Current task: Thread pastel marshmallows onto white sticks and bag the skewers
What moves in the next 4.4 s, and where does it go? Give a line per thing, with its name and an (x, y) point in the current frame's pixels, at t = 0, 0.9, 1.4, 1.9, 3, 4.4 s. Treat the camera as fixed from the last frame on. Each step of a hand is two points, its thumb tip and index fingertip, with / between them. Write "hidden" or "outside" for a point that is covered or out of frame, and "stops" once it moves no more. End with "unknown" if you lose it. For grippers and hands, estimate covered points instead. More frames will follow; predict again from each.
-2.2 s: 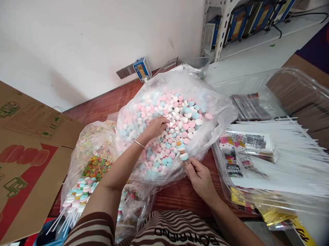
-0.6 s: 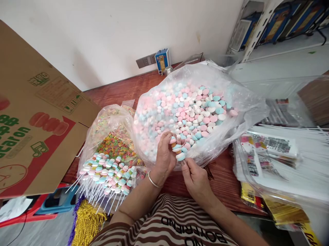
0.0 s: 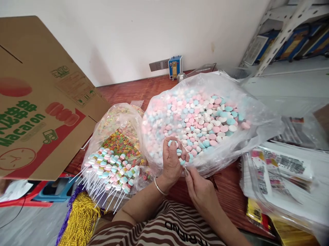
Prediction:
marshmallow skewer on white stick: (181, 160) (125, 162) hidden hidden hidden hidden
white skewer stick: hidden hidden hidden hidden (187, 171) (216, 168)
blue and white marshmallow: (172, 143) (126, 153) hidden hidden hidden hidden
left hand: (176, 141)/(177, 142) (130, 150)/(131, 144) unknown
right hand: (186, 173)/(182, 170) (172, 186)/(167, 180) (322, 199)/(314, 198) (327, 201)/(310, 199) (196, 185)/(189, 180) (218, 176)/(212, 165)

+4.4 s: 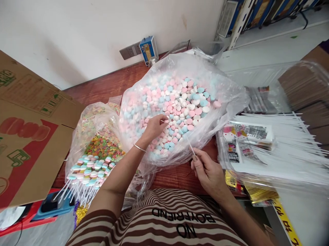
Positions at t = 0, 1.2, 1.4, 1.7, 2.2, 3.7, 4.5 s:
white skewer stick: (193, 152) (190, 155) (188, 156) (188, 156) (186, 156) (170, 154) (143, 171)
pink and white marshmallow: hidden hidden hidden hidden hidden (160, 140) (146, 174)
left hand: (166, 124)/(168, 122) (157, 128)/(161, 129) (155, 131)/(159, 130) (153, 132)/(155, 133) (156, 139)/(159, 135) (163, 144)/(162, 138) (136, 177)/(132, 164)
right hand: (195, 159)/(190, 150) (191, 159)/(185, 153) (189, 159)/(184, 154) (189, 160)/(184, 154) (185, 158)/(182, 146) (173, 160)/(165, 148) (149, 181)/(148, 178)

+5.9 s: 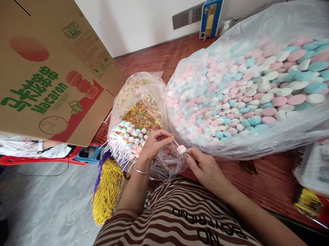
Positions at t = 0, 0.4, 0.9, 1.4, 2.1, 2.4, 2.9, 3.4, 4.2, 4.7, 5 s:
white skewer stick: (178, 145) (190, 149) (216, 152) (274, 158) (266, 154) (259, 153) (259, 153) (259, 148) (242, 150) (188, 154) (181, 150)
pink and white marshmallow: (181, 150) (196, 156) (220, 160) (272, 153) (263, 148) (256, 148) (256, 147) (255, 143) (239, 145) (185, 150) (179, 147)
orange gummy candy: (172, 138) (191, 151) (217, 154) (270, 144) (260, 140) (254, 140) (253, 139) (251, 135) (236, 138) (181, 146) (175, 142)
white marshmallow: hidden hidden hidden hidden hidden hidden hidden (242, 119) (230, 130) (179, 142) (173, 138)
left hand: (174, 141)/(171, 137) (185, 142)/(179, 138) (225, 162)/(219, 149) (218, 119)/(220, 122) (224, 101)/(225, 102) (226, 109)/(225, 109) (225, 116)/(228, 113) (251, 126)/(238, 117) (233, 134)/(235, 128) (172, 148)/(174, 135) (154, 126)/(156, 127)
right hand: (186, 156)/(184, 160) (203, 163)/(198, 167) (226, 165)/(219, 170) (277, 162)/(267, 167) (269, 157)/(260, 163) (264, 156)/(254, 162) (264, 155)/(253, 161) (264, 151)/(255, 157) (243, 152)/(239, 158) (189, 156)/(190, 162) (182, 152)/(184, 159)

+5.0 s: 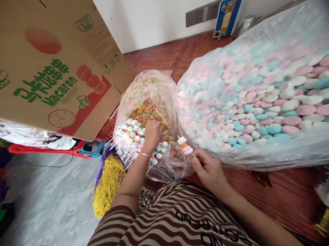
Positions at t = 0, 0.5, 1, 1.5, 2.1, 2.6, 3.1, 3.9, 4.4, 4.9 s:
white skewer stick: (190, 154) (191, 153) (192, 153) (194, 159) (210, 165) (233, 158) (252, 156) (288, 157) (287, 159) (279, 158)
pink and white marshmallow: (188, 150) (189, 150) (189, 150) (190, 155) (207, 160) (228, 151) (251, 150) (284, 151) (283, 152) (276, 151)
orange gummy candy: (185, 145) (186, 145) (186, 144) (186, 150) (203, 153) (225, 145) (249, 145) (281, 143) (282, 145) (275, 144)
white marshmallow: (182, 141) (183, 140) (183, 140) (183, 145) (201, 147) (224, 138) (250, 138) (281, 136) (281, 138) (274, 138)
green gummy candy: hidden hidden hidden (178, 138) (197, 143) hidden hidden (278, 130) (278, 131) (270, 131)
left hand: (161, 126)/(162, 127) (161, 124)/(163, 122) (163, 126)/(163, 124) (182, 143)/(177, 136) (200, 145)/(194, 141) (228, 128)/(234, 136) unknown
right hand: (192, 156)/(193, 163) (193, 155)/(194, 162) (194, 156)/(195, 162) (196, 162)/(195, 168) (212, 167)/(209, 173) (234, 165)/(224, 161) (259, 160)/(246, 163) (288, 160)/(276, 164) (287, 161)/(275, 164) (281, 160)/(272, 165)

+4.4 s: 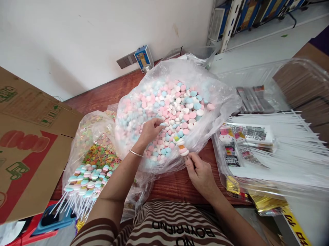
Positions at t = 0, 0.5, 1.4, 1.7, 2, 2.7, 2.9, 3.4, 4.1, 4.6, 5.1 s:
white skewer stick: (187, 156) (185, 156) (174, 166) (168, 174) (167, 175) (161, 174) (155, 177) (150, 180) (148, 184) (84, 193) (103, 186)
pink and white marshmallow: (184, 152) (182, 152) (171, 162) (165, 171) (164, 172) (160, 170) (153, 173) (147, 175) (146, 181) hidden hidden
orange gummy candy: (182, 147) (180, 147) (168, 158) (161, 166) (160, 166) (158, 165) (150, 170) (144, 170) hidden hidden hidden
white marshmallow: (180, 142) (178, 143) (165, 153) (158, 161) (157, 162) (156, 161) (147, 166) (141, 166) hidden hidden hidden
green gummy candy: (177, 138) (175, 139) (161, 151) (154, 158) (153, 159) (153, 158) (144, 163) (138, 163) hidden hidden hidden
blue and white marshmallow: hidden hidden (156, 146) (150, 149) (149, 153) (152, 155) (142, 159) (134, 158) hidden hidden hidden
left hand: (164, 127)/(164, 125) (164, 137)/(165, 133) (161, 151)/(161, 142) (153, 154)/(152, 145) (151, 157)/(151, 149) (152, 160)/(152, 152) (135, 155)/(140, 155) (129, 160)/(134, 155) (130, 169)/(138, 162) (87, 179)/(90, 169) (112, 182)/(113, 180)
right hand: (186, 158)/(184, 162) (185, 158)/(184, 163) (175, 168)/(177, 176) (169, 176)/(173, 187) (166, 177)/(172, 188) (163, 176)/(165, 185) (158, 179)/(158, 182) (154, 185)/(155, 177) (150, 189)/(152, 183) (137, 197)/(139, 190) unknown

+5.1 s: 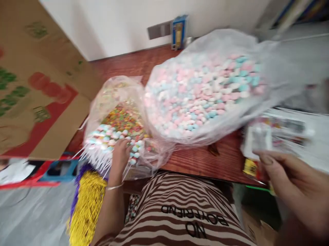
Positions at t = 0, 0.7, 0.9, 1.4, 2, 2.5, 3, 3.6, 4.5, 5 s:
clear printed candy wrapper: hidden hidden hidden hidden (280, 118) (276, 119) (304, 119) (151, 168) (132, 167) (132, 167)
left hand: (130, 145)/(130, 144) (126, 148)/(129, 154) (130, 154)/(131, 158) (122, 182)/(121, 182) (124, 150)/(127, 152) (158, 155)/(154, 151) (175, 154)/(171, 151) (151, 170)/(147, 174) (135, 162)/(134, 161) (126, 162)/(132, 165)

